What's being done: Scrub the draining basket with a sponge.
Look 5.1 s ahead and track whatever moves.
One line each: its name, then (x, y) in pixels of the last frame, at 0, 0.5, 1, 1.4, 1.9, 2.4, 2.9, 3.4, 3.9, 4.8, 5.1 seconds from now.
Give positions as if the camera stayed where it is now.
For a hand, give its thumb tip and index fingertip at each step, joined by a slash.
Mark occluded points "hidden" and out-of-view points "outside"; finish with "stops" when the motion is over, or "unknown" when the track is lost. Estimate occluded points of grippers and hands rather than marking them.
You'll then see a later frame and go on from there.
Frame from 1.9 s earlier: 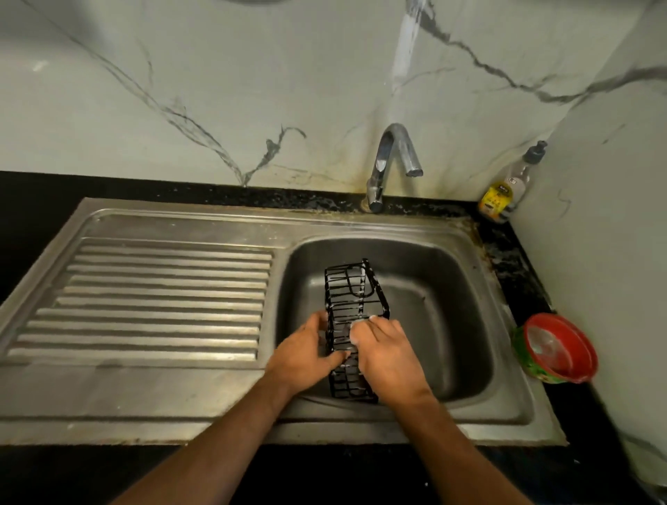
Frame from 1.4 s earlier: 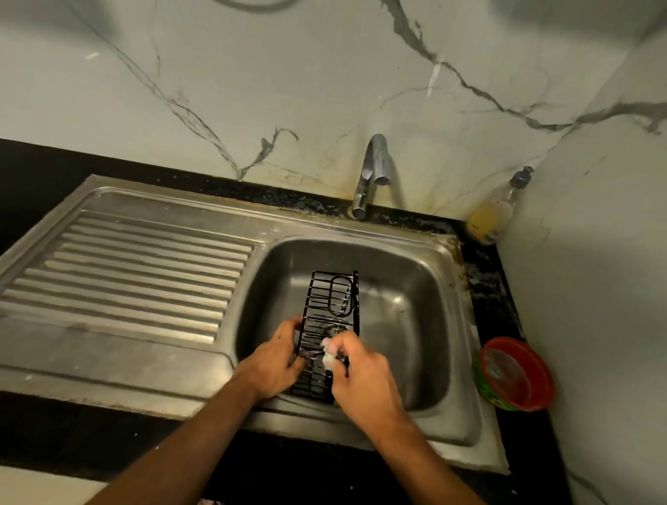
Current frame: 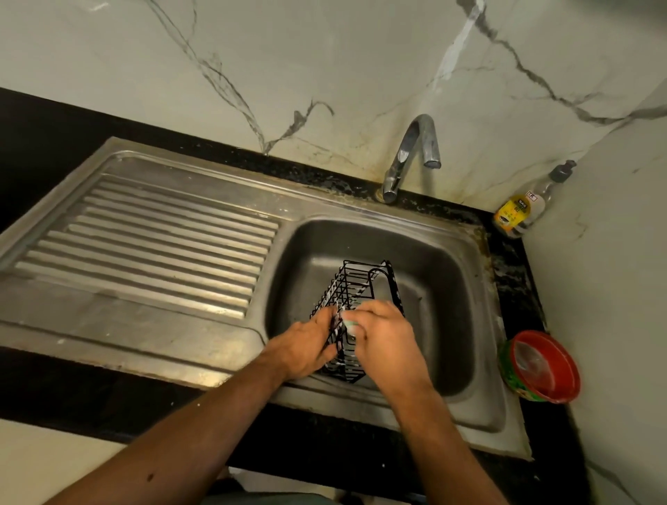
black wire draining basket: (357, 315) (353, 320) (352, 320) (355, 320) (355, 321) (355, 321) (356, 320) (355, 327) (358, 320) (363, 323) (365, 329)
small green sponge: (351, 326) (368, 307) (361, 311) (363, 305) (362, 294) (359, 302) (378, 282) (358, 292) (380, 277) (391, 264) (368, 274)
left hand: (336, 344)/(335, 310) (337, 346)/(337, 314) (338, 349)/(340, 316) (339, 349)/(339, 316) (338, 347)/(339, 314) (339, 349)/(339, 314) (340, 349)/(337, 321) (340, 356)/(335, 329) (339, 353)/(337, 322) (340, 356)/(338, 330) (341, 356)/(340, 329)
right hand: (363, 340)/(350, 319) (372, 309)/(361, 296) (361, 312)/(351, 305) (363, 304)/(356, 299) (364, 289)/(357, 283) (365, 297)/(351, 291) (380, 280)/(373, 269) (367, 287)/(354, 285) (381, 275)/(373, 268) (392, 265)/(385, 256) (379, 274)/(364, 270)

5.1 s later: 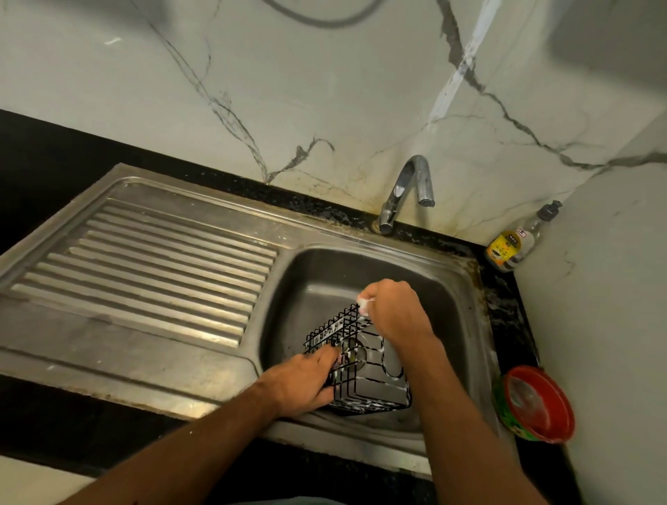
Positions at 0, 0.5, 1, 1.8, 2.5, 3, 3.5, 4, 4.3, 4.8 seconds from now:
black wire draining basket: (360, 361) (362, 356) (359, 357) (353, 342) (360, 337) (348, 344) (359, 335) (351, 338) stops
small green sponge: (364, 305) (398, 311) (379, 306) (397, 329) (397, 310) (343, 332) (328, 374) (361, 311) (348, 327) (347, 319)
left hand: (335, 389)/(334, 361) (339, 388)/(339, 357) (335, 385)/(340, 355) (330, 379)/(330, 347) (329, 374)/(336, 339) (293, 294)/(314, 329) (306, 360)/(321, 338) (301, 365)/(316, 345) (295, 364)/(317, 343) (298, 365)/(311, 349)
right hand: (374, 306)/(359, 301) (390, 311)/(382, 307) (376, 308)/(368, 300) (397, 338)/(390, 327) (393, 314)/(392, 306) (346, 336)/(338, 325) (334, 380)/(325, 366) (368, 315)/(360, 300) (356, 338)/(349, 332) (354, 320)/(350, 325)

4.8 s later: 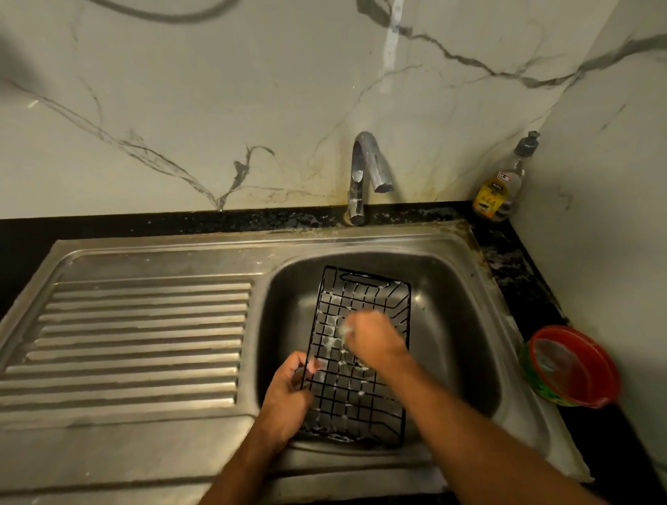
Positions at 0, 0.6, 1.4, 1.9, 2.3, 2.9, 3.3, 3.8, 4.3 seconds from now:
black wire draining basket: (355, 356) (359, 361) (359, 363) (362, 364) (359, 366) (368, 363) (367, 362) (361, 360) (351, 357)
small green sponge: (345, 331) (321, 291) (338, 286) (315, 309) (323, 277) (339, 284) (356, 286) (384, 295) (386, 330)
left hand: (307, 400)/(315, 380) (313, 413)/(319, 388) (317, 412)/(317, 389) (316, 414)/(319, 389) (319, 412)/(323, 391) (318, 413)/(322, 391) (319, 412)/(325, 389) (316, 408)/(325, 388) (312, 403)/(320, 384)
right hand: (352, 331)/(350, 337) (319, 292)/(319, 293) (343, 288)/(339, 287) (313, 314)/(309, 306) (327, 280)/(326, 273) (350, 292)/(346, 279) (365, 292)/(358, 280) (386, 295)/(386, 287) (384, 368)/(386, 356)

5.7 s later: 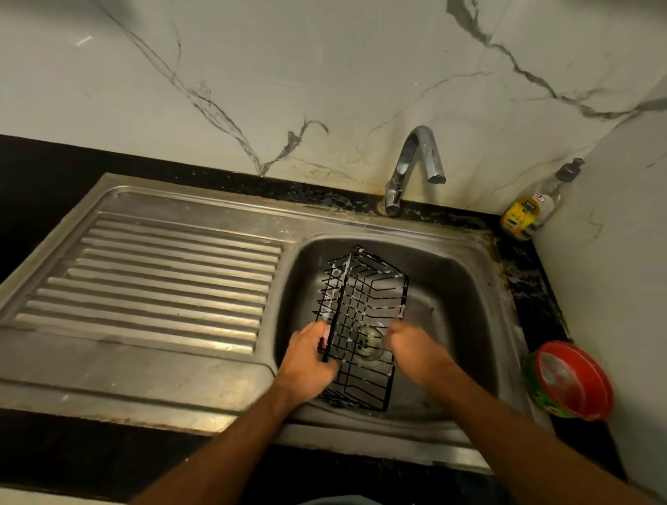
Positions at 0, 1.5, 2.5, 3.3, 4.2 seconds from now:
black wire draining basket: (361, 328) (353, 314) (367, 325) (370, 331) (370, 335)
small green sponge: (388, 339) (380, 382) (362, 409) hidden (349, 260)
left hand: (333, 363)/(330, 352) (332, 323)/(315, 342) (319, 359)/(319, 330) (322, 365)/(335, 327) (325, 371)/(330, 334)
right hand: (396, 349)/(388, 346) (377, 372)/(379, 373) (351, 391)/(348, 388) (384, 269)/(374, 252) (344, 266)/(345, 259)

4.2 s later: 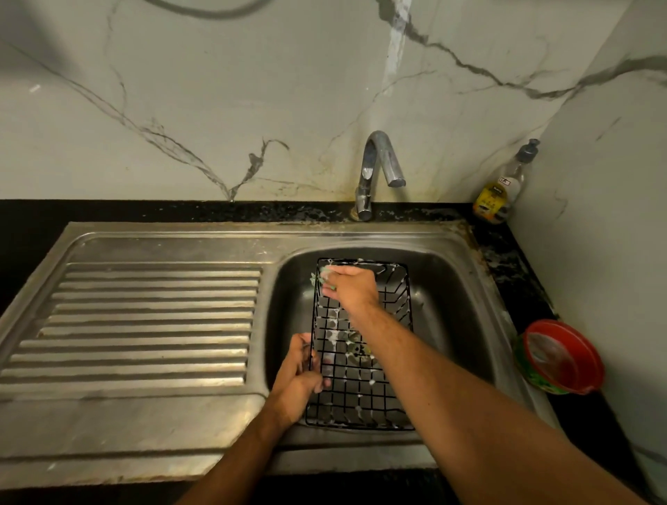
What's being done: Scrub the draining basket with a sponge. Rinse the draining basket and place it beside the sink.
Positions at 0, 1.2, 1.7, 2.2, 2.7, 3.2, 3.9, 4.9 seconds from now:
black wire draining basket: (360, 346) (364, 345) (362, 344) (383, 336) (426, 328) (418, 329) (383, 336) (364, 304)
small green sponge: (326, 275) (398, 298) (402, 403) (403, 402) (438, 360) (543, 352) (549, 351) (549, 351)
left hand: (319, 390)/(320, 351) (319, 382)/(320, 348) (320, 381)/(317, 345) (354, 368)/(340, 327) (404, 353)/(384, 318) (396, 346)/(373, 313) (335, 321)/(361, 335) (356, 321)/(316, 254)
right hand: (324, 280)/(324, 272) (403, 298)/(404, 293) (407, 398)/(406, 390) (412, 393)/(411, 398) (449, 364)/(447, 358) (557, 361)/(553, 352) (410, 389)/(425, 291) (378, 318)/(397, 260)

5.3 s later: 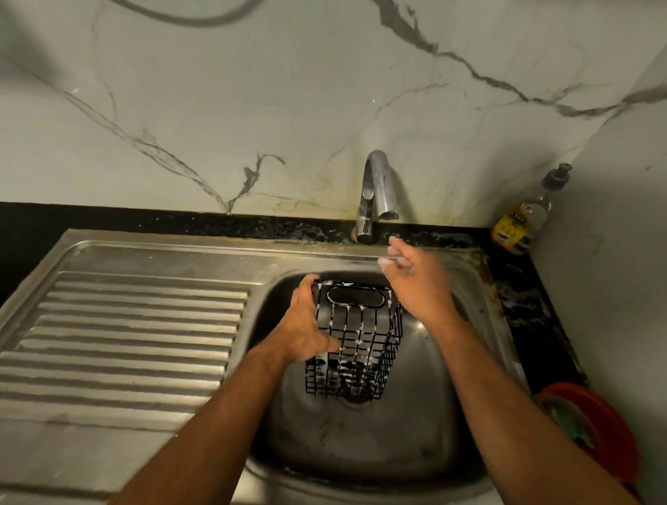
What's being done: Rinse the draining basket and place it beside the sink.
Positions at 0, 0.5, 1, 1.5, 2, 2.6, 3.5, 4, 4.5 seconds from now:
black wire draining basket: (354, 338) (354, 337) (362, 326) (377, 320) (368, 326) (386, 333) (373, 329) (380, 330) (382, 332)
chrome faucet lever: (366, 208) (345, 237) stops
left hand: (341, 350)/(324, 273) (336, 350)/(317, 276) (358, 330)/(335, 263) (378, 332)/(355, 261) (365, 336)/(343, 266) (392, 331)/(363, 270) (372, 328)/(343, 278) (382, 327)/(353, 268) (393, 321)/(359, 254)
right hand: (379, 261)/(390, 235) (361, 271)/(335, 245) (380, 291)/(401, 265) (407, 302)/(423, 266) (388, 303)/(399, 265) (366, 276)/(357, 258) (359, 287)/(346, 272) (374, 290)/(357, 264) (373, 284)/(359, 262)

